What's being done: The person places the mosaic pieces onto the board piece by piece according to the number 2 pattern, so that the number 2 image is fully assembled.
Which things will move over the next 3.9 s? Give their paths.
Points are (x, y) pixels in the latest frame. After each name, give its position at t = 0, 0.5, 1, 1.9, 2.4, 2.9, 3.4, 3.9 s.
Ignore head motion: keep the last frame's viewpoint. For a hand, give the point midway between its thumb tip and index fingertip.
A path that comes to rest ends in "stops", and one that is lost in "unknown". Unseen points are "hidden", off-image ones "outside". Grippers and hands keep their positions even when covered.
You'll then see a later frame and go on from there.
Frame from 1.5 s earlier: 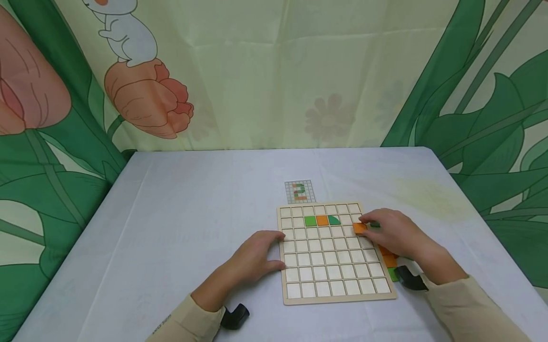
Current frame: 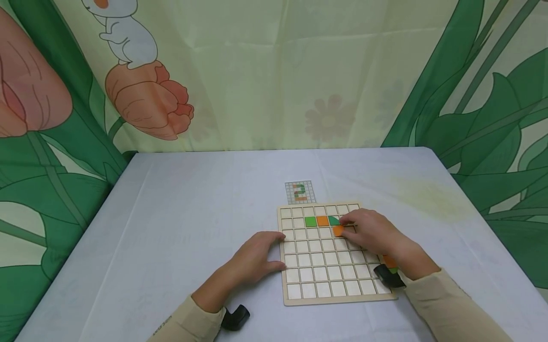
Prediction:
right hand: (345, 229) (344, 231) (343, 230) (362, 223) (378, 225) stops

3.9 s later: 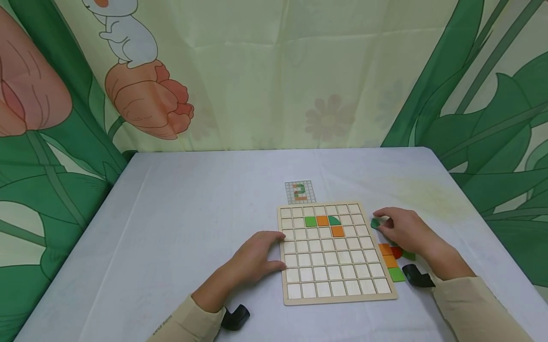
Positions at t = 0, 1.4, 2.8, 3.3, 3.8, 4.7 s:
dark green quarter-circle tile: (375, 223) (371, 223) (350, 233) (344, 240) (342, 243) (340, 243)
right hand: (380, 224) (374, 223) (352, 236) (346, 242) (344, 245) (342, 246)

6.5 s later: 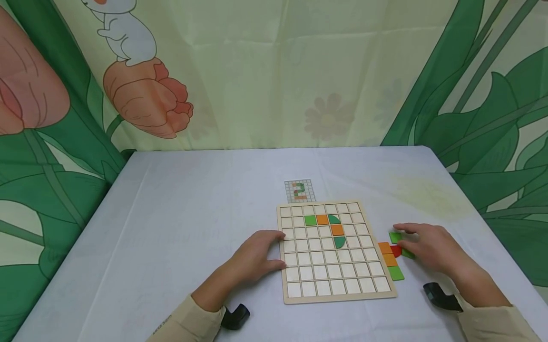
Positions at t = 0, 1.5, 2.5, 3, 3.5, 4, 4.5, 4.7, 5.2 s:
light green square tile: (396, 237) (393, 233) (384, 229) (370, 227) (355, 228) (343, 231) (336, 235) (333, 237) (329, 240)
right hand: (401, 238) (397, 236) (388, 230) (372, 227) (356, 227) (343, 231) (337, 236) (335, 238) (330, 241)

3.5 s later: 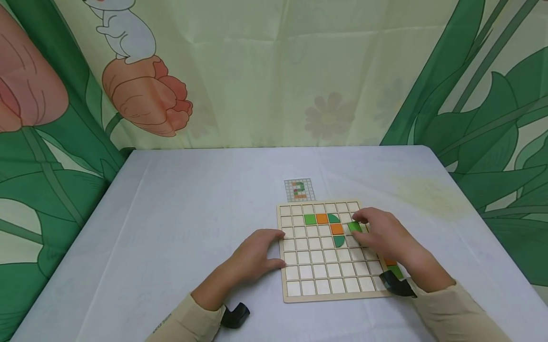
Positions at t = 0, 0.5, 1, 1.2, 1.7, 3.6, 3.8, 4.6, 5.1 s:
light green square tile: (355, 227) (343, 230) (336, 234) (333, 236) (328, 239) stops
right hand: (355, 226) (343, 230) (336, 235) (334, 237) (330, 240) (330, 241) (334, 234) (375, 227) (398, 235)

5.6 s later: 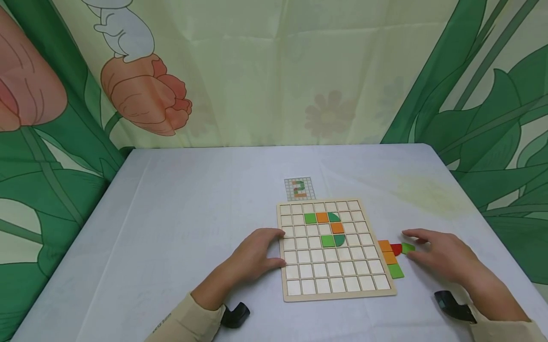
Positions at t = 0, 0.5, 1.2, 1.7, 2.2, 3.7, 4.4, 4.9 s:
red quarter-circle tile: (396, 249) (396, 249) (393, 240) (391, 235) (387, 233) (380, 228) stops
right hand: (411, 245) (407, 247) (398, 242) (396, 236) (392, 232) (381, 229) stops

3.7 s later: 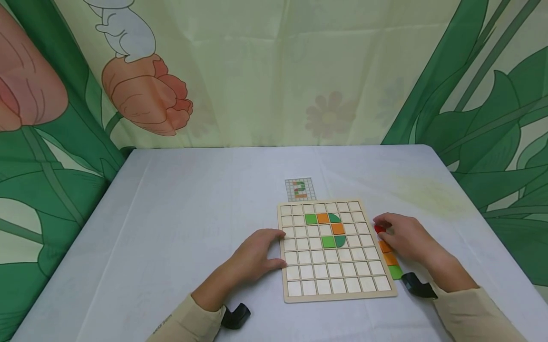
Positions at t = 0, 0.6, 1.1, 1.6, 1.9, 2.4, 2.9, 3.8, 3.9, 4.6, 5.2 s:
red quarter-circle tile: (380, 229) (382, 229) (383, 228) (375, 225) (361, 229) (328, 238) (319, 240) (317, 241) stops
right hand: (381, 230) (382, 231) (383, 229) (376, 227) (361, 230) (328, 240) (318, 241) (317, 242) (316, 243) (317, 244) (316, 247)

